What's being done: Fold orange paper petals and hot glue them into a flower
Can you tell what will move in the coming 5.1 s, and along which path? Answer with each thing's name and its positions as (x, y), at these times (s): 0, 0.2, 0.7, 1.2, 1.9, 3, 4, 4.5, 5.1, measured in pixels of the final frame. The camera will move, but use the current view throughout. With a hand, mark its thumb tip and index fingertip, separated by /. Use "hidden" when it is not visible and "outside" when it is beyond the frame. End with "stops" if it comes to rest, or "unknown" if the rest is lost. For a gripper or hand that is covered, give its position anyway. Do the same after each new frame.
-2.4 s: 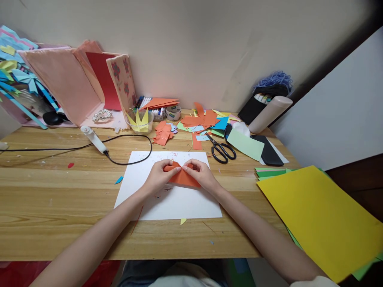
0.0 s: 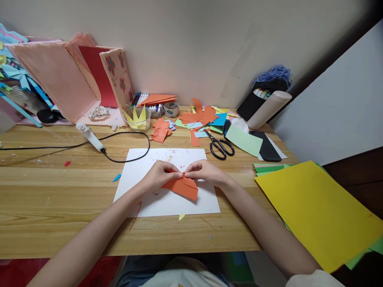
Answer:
folded orange paper petal: (183, 186) (182, 184) (181, 179) (180, 177) (180, 171) (181, 184) (181, 186) (180, 180) (180, 177)
left hand: (183, 175)/(182, 178) (183, 172)/(181, 176) (182, 168)/(180, 172) (181, 167)/(180, 169) (178, 163)/(174, 160) (180, 174)/(178, 176) (180, 174)/(178, 180) (178, 170)/(178, 166) (182, 170)/(180, 164)
right hand: (186, 176)/(184, 177) (183, 173)/(185, 175) (184, 171)/(185, 173) (183, 168)/(184, 171) (185, 163)/(185, 165) (181, 175)/(181, 177) (181, 175)/(181, 177) (181, 172)/(182, 174) (182, 167)/(182, 170)

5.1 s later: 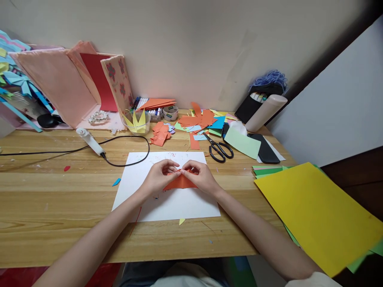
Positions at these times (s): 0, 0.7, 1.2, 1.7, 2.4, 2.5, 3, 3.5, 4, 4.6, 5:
left hand: (182, 173)/(179, 168) (179, 169)/(178, 174) (182, 170)/(182, 176) (178, 164)/(180, 171) (180, 169)/(178, 170) (181, 170)/(178, 170) (181, 169)/(179, 171) (179, 166)/(177, 170) (179, 168)/(179, 166) (177, 169)/(177, 173) (181, 170)/(179, 169)
right hand: (182, 171)/(182, 174) (184, 169)/(182, 168) (184, 168)/(181, 166) (190, 170)/(178, 167) (183, 170)/(185, 171) (184, 169)/(184, 171) (183, 168)/(184, 169) (183, 169)/(184, 170) stops

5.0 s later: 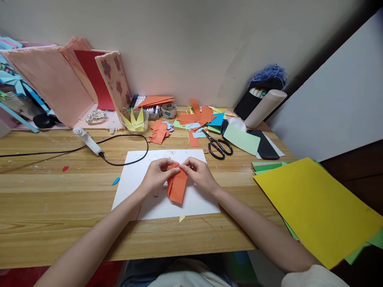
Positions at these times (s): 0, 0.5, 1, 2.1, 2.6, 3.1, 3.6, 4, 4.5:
folded orange paper petal: (177, 184) (181, 170) (178, 161) (179, 182) (181, 183) (177, 187) (175, 179) (174, 181) (176, 183)
right hand: (181, 166)/(182, 170) (184, 166)/(185, 166) (182, 166)/(182, 166) (182, 164)/(179, 163) (182, 165)/(180, 165) (183, 169)/(176, 169) (186, 168)/(178, 161) (182, 168)/(183, 169) (181, 166)/(182, 168)

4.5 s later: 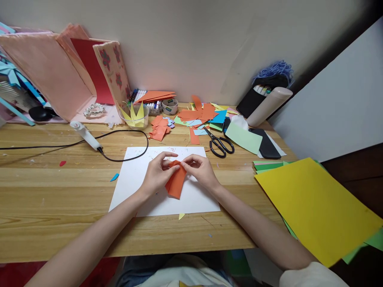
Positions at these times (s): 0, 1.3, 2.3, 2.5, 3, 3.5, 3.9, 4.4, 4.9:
folded orange paper petal: (176, 180) (178, 186) (178, 159) (178, 157) (180, 159) (177, 163) (175, 164) (177, 164) (178, 165)
left hand: (181, 166)/(178, 158) (185, 169)/(181, 157) (176, 158)/(173, 162) (178, 159)/(173, 163) (181, 162)/(179, 163) (179, 161)/(179, 164) (175, 157)/(176, 164) (177, 159)/(178, 165) (177, 161)/(178, 168)
right hand: (182, 164)/(182, 165) (180, 165)/(180, 169) (185, 159)/(181, 158) (184, 160)/(180, 159) (189, 157)/(184, 156) (189, 162)/(177, 152) (185, 165)/(175, 154) (183, 161)/(183, 165) (184, 162)/(184, 165)

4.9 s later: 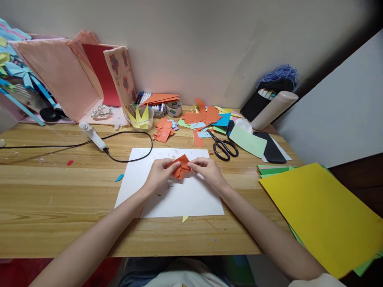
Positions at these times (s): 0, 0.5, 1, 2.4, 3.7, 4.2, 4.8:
folded orange paper petal: (182, 167) (185, 172) (186, 177) (181, 172) (181, 167) (187, 181) (179, 165)
left hand: (181, 163)/(182, 170) (185, 167)/(182, 177) (185, 170)/(185, 178) (186, 170)/(179, 178) (183, 166)/(179, 170) (188, 172)/(182, 180) (179, 165)/(176, 168)
right hand: (188, 164)/(188, 167) (189, 164)/(190, 169) (190, 163)/(195, 172) (189, 169)/(198, 178) (185, 167)/(191, 173) (187, 167)/(191, 174) (187, 163)/(189, 169)

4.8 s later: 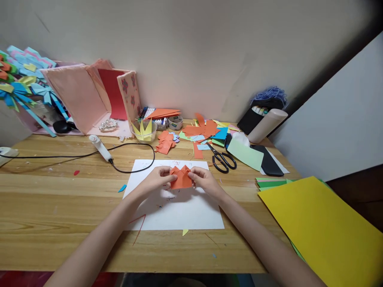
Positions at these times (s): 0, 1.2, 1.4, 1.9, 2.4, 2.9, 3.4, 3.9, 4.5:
folded orange paper petal: (181, 177) (98, 173) (103, 175) (109, 176) (110, 175) (109, 176) (107, 175) (105, 174) (104, 186)
white hot glue gun: (101, 147) (109, 146) (129, 146) (127, 165) (128, 165) (128, 165) (130, 164) (131, 163) (109, 151)
left hand: (180, 177)/(178, 180) (96, 166)/(101, 166) (103, 167)/(106, 167) (107, 168)/(107, 170) (106, 168)/(107, 171) (106, 168)/(107, 170) (104, 167)/(104, 170) (102, 167)/(101, 168) (103, 173)/(105, 177)
right hand: (188, 175)/(190, 181) (111, 153)/(110, 153) (128, 157)/(128, 153) (129, 176)/(128, 171) (130, 175)/(129, 167) (130, 175)/(128, 168) (131, 174)/(130, 167) (132, 173)/(132, 170) (110, 159)/(111, 157)

